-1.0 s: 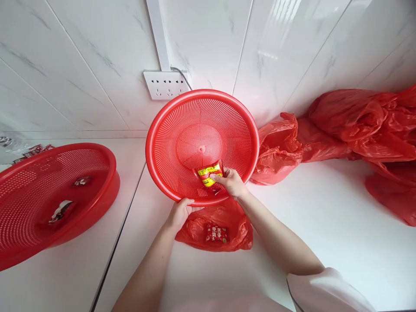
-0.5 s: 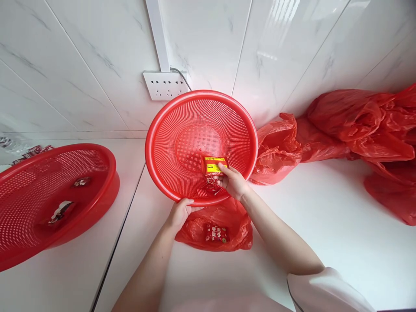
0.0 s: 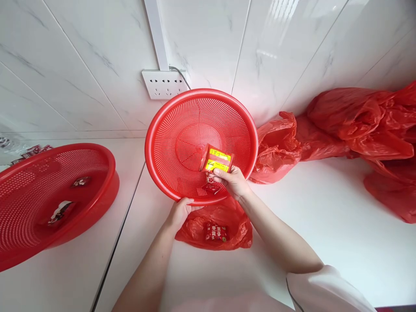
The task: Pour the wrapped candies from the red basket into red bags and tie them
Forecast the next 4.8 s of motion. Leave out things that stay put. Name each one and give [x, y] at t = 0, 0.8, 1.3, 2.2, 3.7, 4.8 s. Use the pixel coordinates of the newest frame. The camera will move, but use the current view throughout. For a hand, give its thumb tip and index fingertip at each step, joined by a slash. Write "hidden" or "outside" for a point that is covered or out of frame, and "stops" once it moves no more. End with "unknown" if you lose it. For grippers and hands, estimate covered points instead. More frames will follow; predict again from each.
red and yellow snack packet: [218, 161] [218, 162] [216, 174] [211, 228] stops
small red patterned candy: [212, 180] [212, 180] [212, 180] [212, 180] [209, 179] [224, 176]
right hand: [215, 172]/[213, 166] [223, 161]/[225, 186] [209, 191]/[217, 206] [217, 187]/[209, 184] [210, 179]/[206, 176] [220, 166]/[214, 167]

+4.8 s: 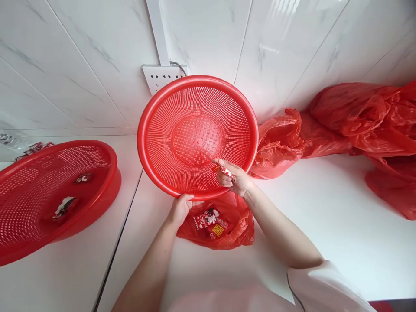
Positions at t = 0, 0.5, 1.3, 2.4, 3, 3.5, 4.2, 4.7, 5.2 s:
red plastic basket: [198, 139] [199, 139] [197, 140] [190, 132] [185, 135] [184, 137] [185, 135] [187, 137] [206, 139]
red plastic basket: [56, 198] [56, 198] [56, 198] [56, 198] [56, 198] [56, 198] [56, 198] [56, 198] [13, 217]
small red and orange candy: hidden hidden hidden [210, 180] [217, 172] [221, 167] hidden hidden hidden
left hand: [194, 194]/[201, 190] [194, 194]/[200, 188] [193, 194]/[200, 186] [191, 193]/[197, 184] [188, 191]/[191, 188] [187, 189]/[191, 186] [188, 190]/[190, 187] [178, 186]/[186, 182] [126, 197]/[98, 199]
right hand: [221, 162]/[215, 163] [232, 150]/[216, 162] [208, 182]/[200, 173] [212, 176]/[208, 171] [221, 168]/[218, 161] [226, 159]/[214, 157] [220, 169]/[216, 166] [223, 175]/[225, 161] [248, 167]/[254, 152]

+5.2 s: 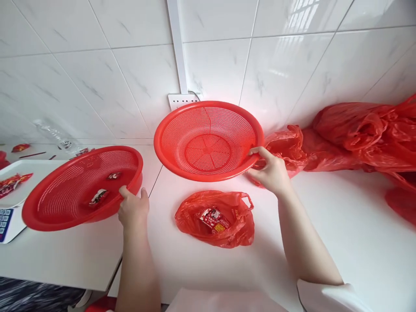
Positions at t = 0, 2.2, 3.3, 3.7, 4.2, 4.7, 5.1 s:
red plastic basket: [208, 143] [93, 190] stops
red plastic basket: [86, 187] [188, 153] stops
red plastic bag: [214, 218] [212, 223] [218, 190] [201, 208] [204, 208] [213, 196] [212, 198]
left hand: [148, 189]/[128, 188] [187, 213]/[180, 214] [189, 172]/[188, 143] [216, 190]/[217, 170] [212, 169]/[219, 183] [219, 193]/[225, 186] [207, 174]/[218, 176]
right hand: [243, 168]/[248, 156] [192, 222]/[187, 215] [287, 133]/[295, 110] [221, 168]/[213, 166] [226, 174]/[221, 166] [235, 187]/[229, 184] [224, 173]/[217, 167]

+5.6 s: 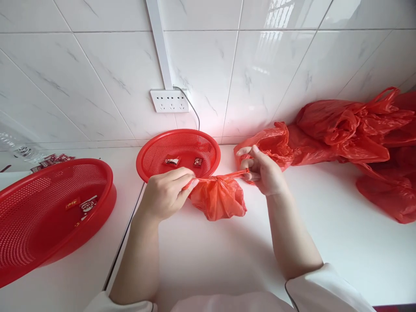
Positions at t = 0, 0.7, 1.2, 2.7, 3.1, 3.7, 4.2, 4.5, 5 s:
red plastic bag: [218, 198] [233, 206] [237, 208] [363, 180] stops
red plastic bag: hidden hidden hidden [268, 146] [265, 148] [308, 133] [327, 138] [267, 147] [233, 186]
left hand: [194, 183]/[198, 183] [200, 188]/[201, 193] [195, 183]/[200, 182] [197, 181]/[200, 185] [198, 182]/[200, 187] [198, 183]/[200, 187] [200, 184]/[201, 189] [203, 187]/[206, 187] [221, 183]/[215, 162]
right hand: [254, 145]/[240, 156] [267, 151]/[266, 155] [253, 206]/[230, 196] [277, 151]/[266, 142] [265, 151]/[274, 140] [298, 142]/[319, 121] [344, 139]/[340, 123] [288, 151]/[285, 145] [243, 170]/[238, 166]

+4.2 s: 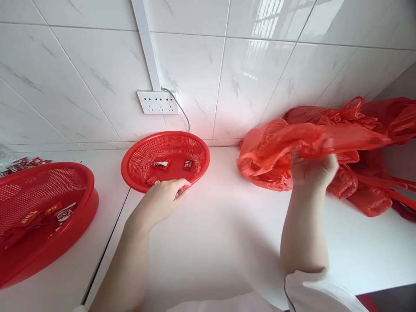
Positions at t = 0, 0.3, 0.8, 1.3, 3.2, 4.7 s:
red plastic bag: [306, 143] [254, 151] [220, 190] [220, 186] hidden [192, 226]
left hand: [187, 189]/[189, 194] [190, 191]/[193, 192] [208, 187]/[201, 166] [189, 183]/[196, 183] unknown
right hand: [319, 144]/[315, 129] [272, 154]/[269, 149] [230, 174]/[225, 170] [246, 169]/[241, 160] unknown

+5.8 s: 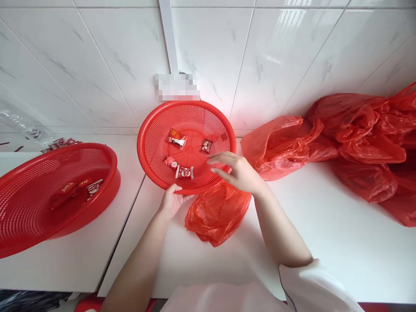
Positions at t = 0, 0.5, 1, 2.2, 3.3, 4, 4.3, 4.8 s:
red plastic basket: [187, 146] [199, 145] [192, 141] [202, 140] [198, 140] [199, 141] [211, 145] [192, 140]
small dark red candy: [206, 146] [210, 166] [212, 178] [232, 216] [232, 216] [232, 216] hidden hidden
red candy packet with white ends: [185, 172] [185, 172] [185, 172] [203, 171] [220, 159] [228, 218] stops
small red and pink candy: [171, 162] [171, 162] [171, 162] [171, 162] [171, 162] [171, 162] [184, 168] [204, 176]
left hand: [183, 185]/[189, 180] [189, 190]/[199, 186] [186, 188]/[194, 181] [192, 192]/[199, 189] [190, 190]/[197, 187] [191, 190]/[199, 187] [196, 194]/[204, 191] [188, 188]/[195, 182]
right hand: [216, 169]/[208, 164] [209, 174]/[211, 155] [215, 188]/[202, 175] [205, 176]/[201, 166] [218, 156]/[215, 157] [218, 183]/[227, 194] [198, 188]/[192, 174] [206, 175]/[202, 175]

